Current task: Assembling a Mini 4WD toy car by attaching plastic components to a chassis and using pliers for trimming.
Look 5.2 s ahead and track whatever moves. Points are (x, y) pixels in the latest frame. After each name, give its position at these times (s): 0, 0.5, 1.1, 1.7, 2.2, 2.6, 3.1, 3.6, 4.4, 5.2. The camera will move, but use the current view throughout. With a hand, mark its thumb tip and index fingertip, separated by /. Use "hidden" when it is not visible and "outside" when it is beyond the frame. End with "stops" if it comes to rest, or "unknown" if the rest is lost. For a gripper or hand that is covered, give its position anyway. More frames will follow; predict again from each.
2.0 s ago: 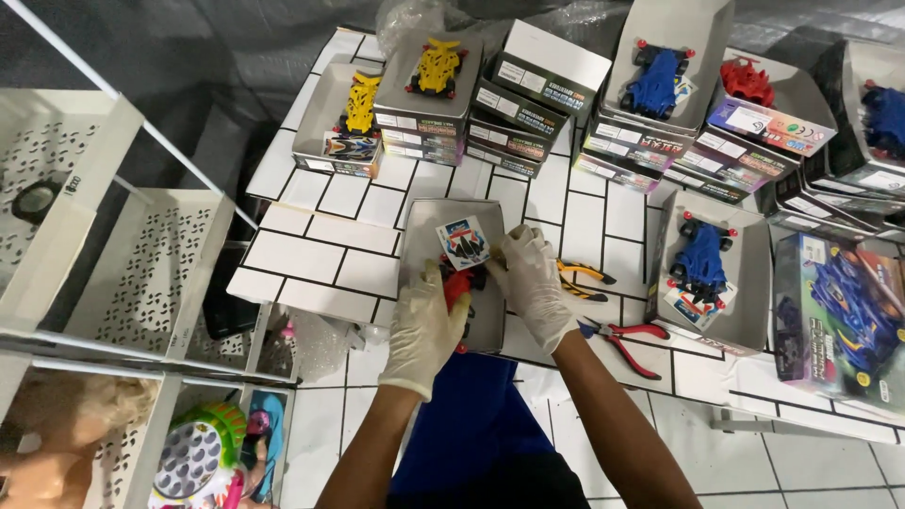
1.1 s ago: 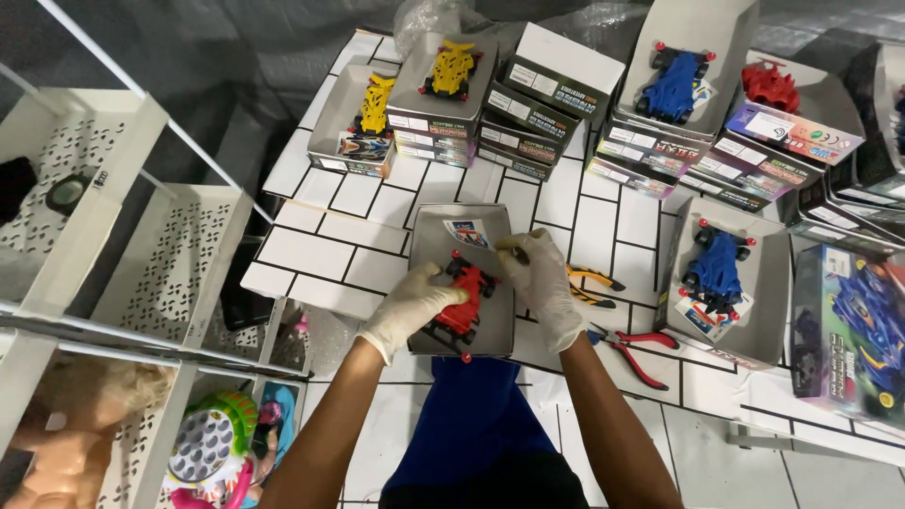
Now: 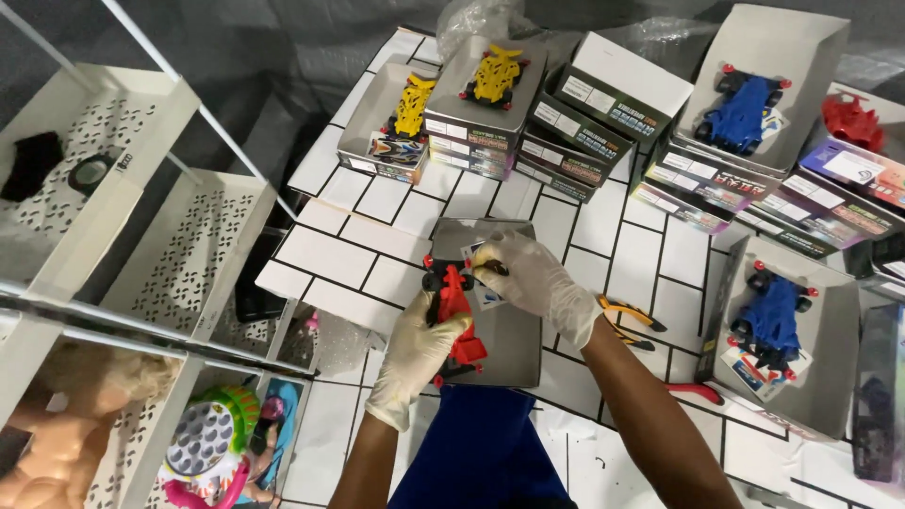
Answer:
red toy car body shell: (455, 308) (473, 307) (449, 278) (424, 261) (431, 259) (429, 257) (417, 249) (419, 253) (430, 255) (408, 248)
black toy car chassis: (451, 314) (468, 304) (441, 285) (419, 269) (427, 266) (425, 264) (414, 257) (416, 262) (422, 261) (404, 258)
small red rear wing: (471, 351) (486, 357) (471, 317) (458, 288) (459, 291) (462, 281) (459, 260) (460, 265) (467, 273) (447, 258)
left hand: (477, 318)/(467, 301) (494, 323)/(480, 315) (460, 289)/(446, 271) (443, 262)/(414, 240) (449, 265)/(432, 248) (448, 252)/(427, 246) (442, 242)/(408, 228) (438, 245)/(400, 229) (449, 256)/(416, 237) (418, 244)/(385, 243)
right hand: (478, 272)/(476, 263) (474, 259)/(478, 263) (490, 251)/(489, 247) (480, 292)/(477, 281) (484, 296)/(479, 282) (456, 303)/(459, 267) (465, 273)/(470, 266) (469, 282)/(474, 271) (479, 268)/(479, 252) (453, 305)/(458, 290)

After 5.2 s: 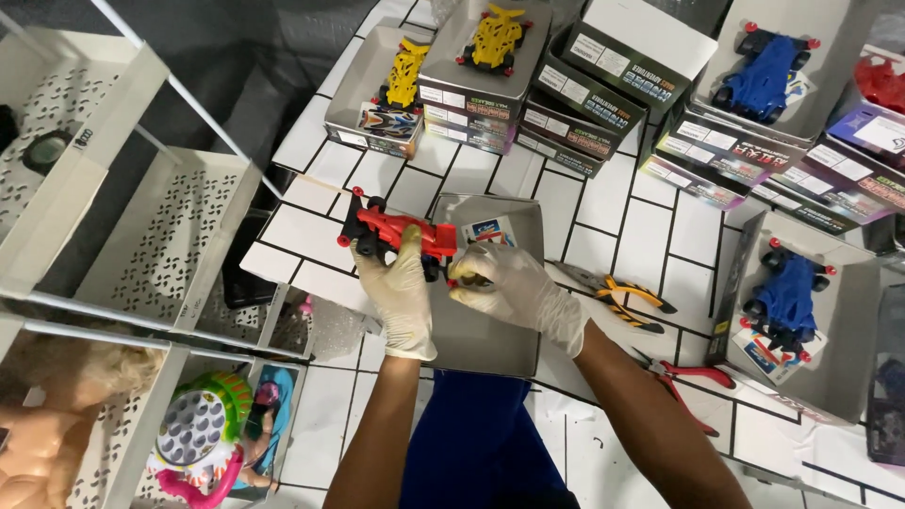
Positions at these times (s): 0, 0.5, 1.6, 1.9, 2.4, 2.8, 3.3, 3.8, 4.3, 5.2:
red toy car body shell: (402, 230) (457, 270) (493, 275) (492, 276) (491, 279) (490, 300) (505, 309) (525, 261) (524, 265) (485, 300)
black toy car chassis: (397, 240) (444, 268) (479, 268) (459, 263) (448, 266) (446, 271) (459, 282) (471, 268) (479, 288) (469, 270)
small red rear wing: (444, 240) (476, 304) (500, 310) (499, 307) (505, 308) (494, 330) (521, 327) (540, 311) (564, 292) (500, 343)
small electric motor: hidden hidden hidden hidden (460, 293) (459, 295) (470, 306) (483, 289) hidden hidden
left hand: (413, 226)/(376, 225) (472, 254)/(453, 232) (503, 269)/(472, 254) (484, 259)/(458, 238) (443, 256)/(442, 247) (442, 253)/(406, 219) (452, 260)/(411, 216) (462, 248)/(422, 202) (492, 268)/(475, 236) (488, 255)/(495, 239)
right hand: (451, 290)/(457, 275) (488, 225)/(494, 217) (487, 232)/(492, 220) (490, 233)/(491, 219) (492, 247)/(494, 239) (489, 334)/(489, 276) (522, 306)/(525, 268) (547, 280)/(546, 260) (549, 279)/(545, 263) (490, 349)/(496, 329)

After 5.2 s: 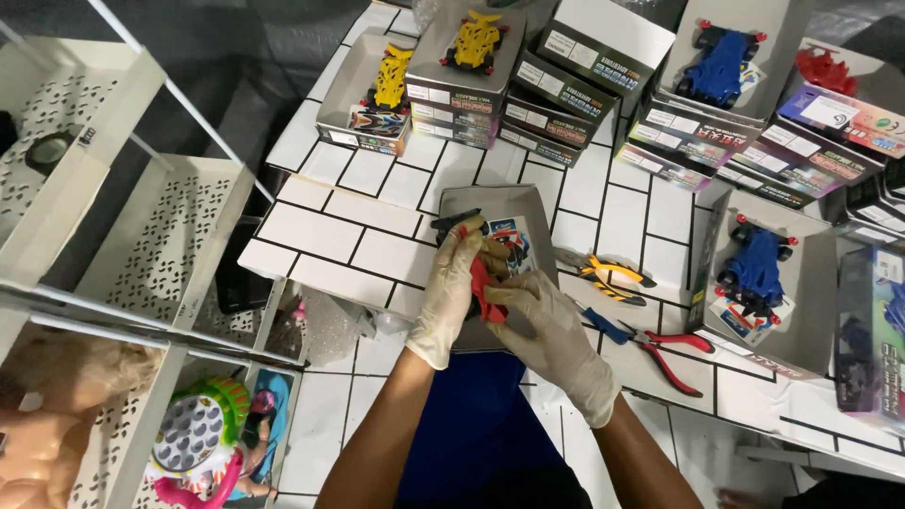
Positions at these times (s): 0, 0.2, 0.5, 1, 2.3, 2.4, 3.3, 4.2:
red toy car body shell: (479, 273) (484, 273) (481, 264) (497, 278) (496, 279) (494, 277) (498, 273) (478, 267)
small red rear wing: (495, 312) (499, 311) (492, 312) (498, 328) (508, 327) (506, 327) (506, 320) (504, 294)
left hand: (480, 231)/(486, 218) (490, 237)/(484, 217) (486, 246)/(488, 223) (506, 259)/(524, 242) (501, 261)/(508, 255) (502, 258)/(505, 246) (502, 246)/(509, 254) (481, 234)/(470, 224)
right hand: (485, 318)/(491, 297) (492, 314)/(494, 296) (486, 316)/(486, 295) (498, 323)/(484, 311) (507, 325)/(497, 319) (504, 323)/(493, 317) (505, 311)/(498, 311) (490, 321)/(500, 279)

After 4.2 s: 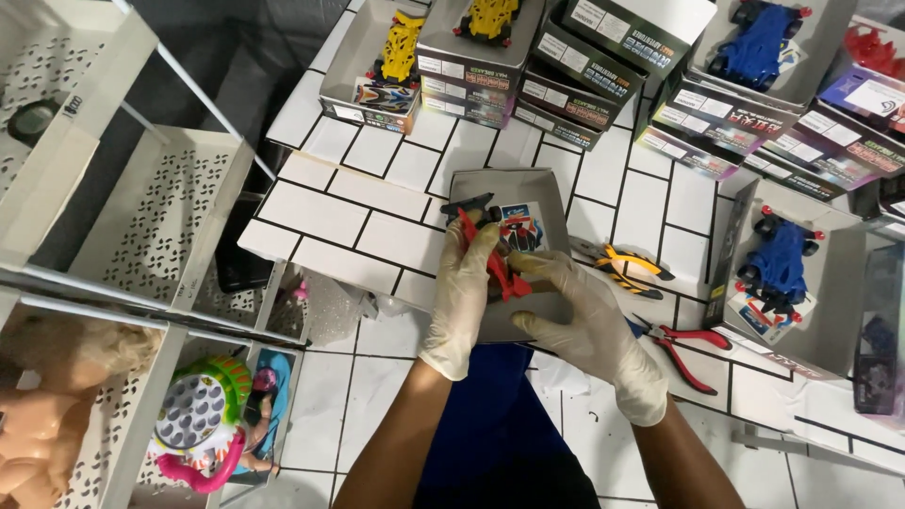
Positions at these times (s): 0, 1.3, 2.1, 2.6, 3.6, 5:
red toy car body shell: (489, 257) (528, 324) (531, 305) (528, 286) (538, 283) (539, 222)
black toy car chassis: (475, 235) (475, 235) (475, 235) (475, 235) (475, 235) (495, 245)
small red rear wing: (516, 287) (532, 283) (526, 274) (552, 256) hidden hidden
left hand: (495, 224)/(482, 211) (528, 320)/(519, 271) (512, 293)/(508, 280) (516, 300)/(490, 251) (519, 276)/(489, 209) (481, 246)/(479, 237)
right hand: (503, 316)/(514, 272) (519, 296)/(527, 295) (521, 284)/(527, 280) (548, 257)/(550, 248) (541, 283)/(546, 261) (496, 237)/(495, 230)

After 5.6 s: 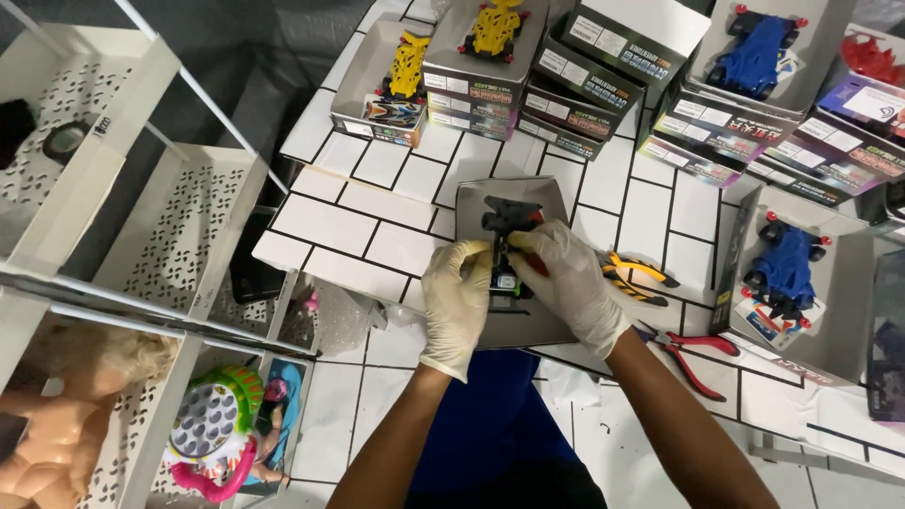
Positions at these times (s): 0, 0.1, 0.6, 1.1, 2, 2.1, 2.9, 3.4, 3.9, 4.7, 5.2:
black toy car chassis: (506, 253) (507, 256) (499, 254) (491, 253) (484, 242) (484, 241) (475, 267) (467, 251) (468, 251) (500, 277) (502, 290)
small electric motor: (505, 281) (504, 285) (499, 283) (492, 281) (484, 274) (483, 273) (504, 285) (501, 265) (503, 265) (533, 267) (503, 268)
left hand: (490, 254)/(488, 245) (490, 261)/(491, 251) (480, 260)/(482, 249) (476, 258)/(475, 248) (460, 250)/(460, 240) (461, 251)/(457, 240) (475, 263)/(482, 245) (500, 242)/(480, 218) (496, 249)/(481, 233) (521, 281)/(505, 231) (514, 277)/(509, 252)
right hand: (511, 253)/(518, 241) (509, 255)/(509, 249) (515, 257)/(516, 240) (516, 261)/(516, 249) (515, 274)/(522, 246) (494, 283)/(509, 250) (508, 269)/(514, 245) (487, 292)/(504, 235) (492, 281)/(516, 266) (527, 277)/(548, 261) (621, 301)/(630, 274)

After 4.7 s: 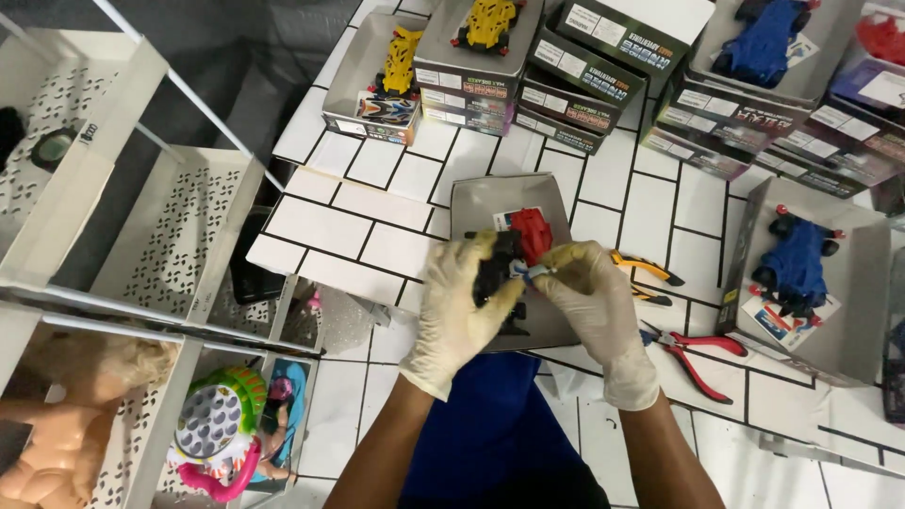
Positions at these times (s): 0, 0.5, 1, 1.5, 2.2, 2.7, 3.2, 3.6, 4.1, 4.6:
yellow and black long-nose pliers: (629, 270) (625, 269) (667, 251) (568, 305) (552, 325) (536, 338) (524, 332) (545, 325) (521, 329) (553, 302)
small electric motor: (530, 270) (500, 272) (493, 268) (488, 265) (489, 270) (496, 263) (500, 258) (503, 255) (500, 258) (500, 244)
left hand: (518, 285)/(500, 234) (512, 281)/(506, 255) (510, 275)/(503, 252) (495, 270)/(499, 253) (500, 278)/(502, 268) (490, 259)/(505, 272) (489, 253)/(505, 267) (499, 250)/(512, 265) (492, 253)/(504, 269) (498, 240)/(509, 254)
right hand: (524, 281)/(546, 264) (624, 302)/(633, 273) (694, 274)/(667, 287) (577, 352)/(581, 352) (563, 358)/(557, 358) (541, 372)/(532, 366) (523, 368)/(522, 379) (552, 354)/(552, 370) (515, 366)/(517, 355) (561, 326)/(556, 330)

